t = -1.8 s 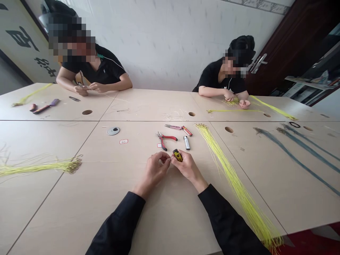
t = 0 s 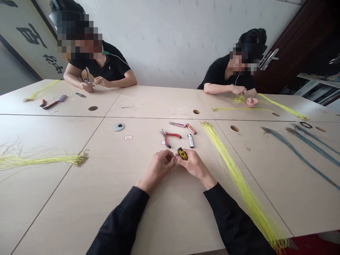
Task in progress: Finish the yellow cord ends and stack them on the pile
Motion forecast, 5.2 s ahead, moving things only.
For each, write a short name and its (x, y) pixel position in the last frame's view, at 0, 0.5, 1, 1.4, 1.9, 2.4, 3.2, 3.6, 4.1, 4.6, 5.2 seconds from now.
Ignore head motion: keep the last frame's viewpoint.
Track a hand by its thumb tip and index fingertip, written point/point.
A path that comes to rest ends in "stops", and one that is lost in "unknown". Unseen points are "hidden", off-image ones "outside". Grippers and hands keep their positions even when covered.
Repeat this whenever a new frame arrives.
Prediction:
yellow and black lighter: (183, 154) (183, 153) (183, 153) (185, 151) (184, 152) (178, 157) (182, 153) (201, 148) hidden hidden (221, 111)
thin yellow cord: (175, 157) (175, 155) (174, 156) (174, 154) (174, 153) (174, 153) (173, 152) (184, 153) hidden hidden (221, 152)
right hand: (175, 158)/(177, 159) (176, 156)/(177, 158) (176, 155)/(176, 157) (176, 152)/(177, 157) (176, 152)/(178, 156) (177, 150)/(182, 163) (174, 153)/(174, 155) (194, 147)/(194, 150) unknown

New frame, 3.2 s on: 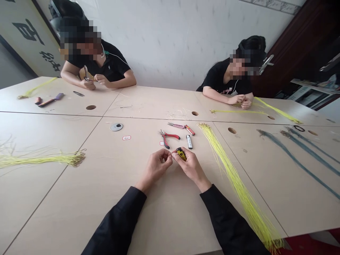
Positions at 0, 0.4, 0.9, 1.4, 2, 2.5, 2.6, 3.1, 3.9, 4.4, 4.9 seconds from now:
yellow and black lighter: (181, 154) (200, 149) hidden hidden (220, 113) (141, 146) (122, 157) (94, 157) (127, 150) (183, 144) (185, 154)
thin yellow cord: (172, 152) (183, 154) hidden hidden (219, 154) hidden hidden hidden hidden hidden hidden
thin yellow cord: hidden hidden hidden hidden hidden hidden hidden (83, 158) (106, 157) (146, 146) (173, 157)
left hand: (171, 157)/(171, 159) (174, 158)/(174, 162) (175, 160)/(175, 164) (173, 161)/(174, 165) (173, 159)/(175, 163) (172, 161)/(176, 160) unknown
right hand: (173, 154)/(173, 156) (193, 148)/(193, 151) unknown

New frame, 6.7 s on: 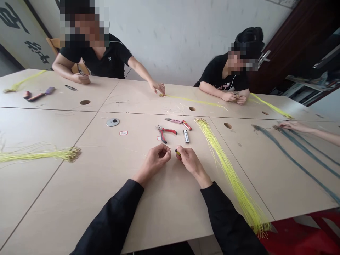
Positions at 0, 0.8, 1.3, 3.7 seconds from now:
yellow and black lighter: (178, 154) (176, 157) (180, 152) (218, 124)
thin yellow cord: (171, 152) (173, 153) (172, 151) (224, 176)
left hand: (171, 152)/(169, 156) (174, 152)/(172, 156) (169, 156)/(168, 157) (162, 146)/(165, 144)
right hand: (178, 145)/(182, 160) (176, 148)/(181, 162) (173, 150)/(174, 155) (217, 111)/(221, 110)

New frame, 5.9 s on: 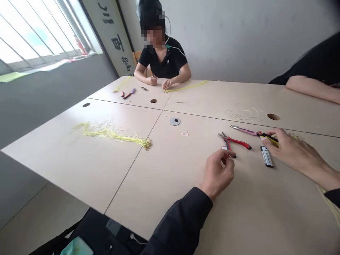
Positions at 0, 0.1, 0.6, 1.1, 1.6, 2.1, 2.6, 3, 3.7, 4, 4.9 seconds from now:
yellow and black lighter: (271, 140) (262, 143) (236, 159) (234, 165) (237, 167) (236, 161) (256, 166) stops
thin yellow cord: hidden hidden hidden (149, 140) (148, 131) (177, 136) (234, 151) (239, 159) stops
left hand: (233, 160)/(240, 158) (226, 159)/(232, 156) (145, 135)/(147, 136) (150, 139)/(151, 141) (149, 130)/(149, 132) (178, 137)/(179, 135) (234, 158)/(234, 149) (238, 165)/(238, 159) (240, 161)/(237, 161) (237, 159)/(234, 163) (241, 160)/(236, 164)
right hand: (264, 139)/(268, 135) (254, 142)/(257, 139) (231, 157)/(229, 155) (230, 164)/(228, 161) (233, 165)/(232, 162) (230, 161)/(228, 155) (242, 163)/(237, 156) (244, 162)/(239, 164) (242, 163)/(237, 165) (243, 162)/(237, 164) (241, 164)/(237, 166)

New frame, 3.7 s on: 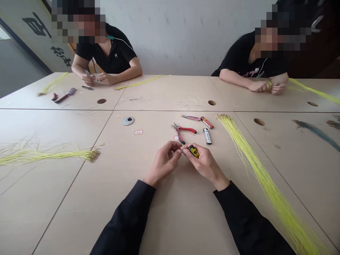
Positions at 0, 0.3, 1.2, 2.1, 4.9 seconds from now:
yellow and black lighter: (194, 152) (194, 151) (193, 151) (189, 157) outside
thin yellow cord: (181, 148) (181, 148) (182, 149) (185, 152) (247, 168)
left hand: (182, 149)/(182, 150) (180, 148)/(180, 152) (182, 148)/(181, 152) (184, 152)/(184, 154) (229, 116)/(228, 112)
right hand: (183, 151)/(183, 153) (184, 149)/(183, 152) (182, 151)/(182, 154) (187, 147)/(195, 161) (292, 246)/(277, 229)

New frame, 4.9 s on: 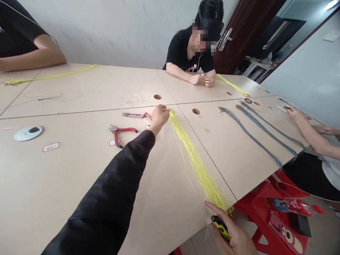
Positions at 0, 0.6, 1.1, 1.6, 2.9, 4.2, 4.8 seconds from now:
yellow and black lighter: (221, 228) hidden hidden (172, 200) (134, 151) stops
thin yellow cord: hidden hidden outside outside (50, 174) (43, 174) (44, 173)
left hand: (168, 113)/(167, 108) (109, 153)/(115, 148) outside outside (117, 160)/(119, 162) (116, 157)/(118, 162) (118, 159)/(119, 165)

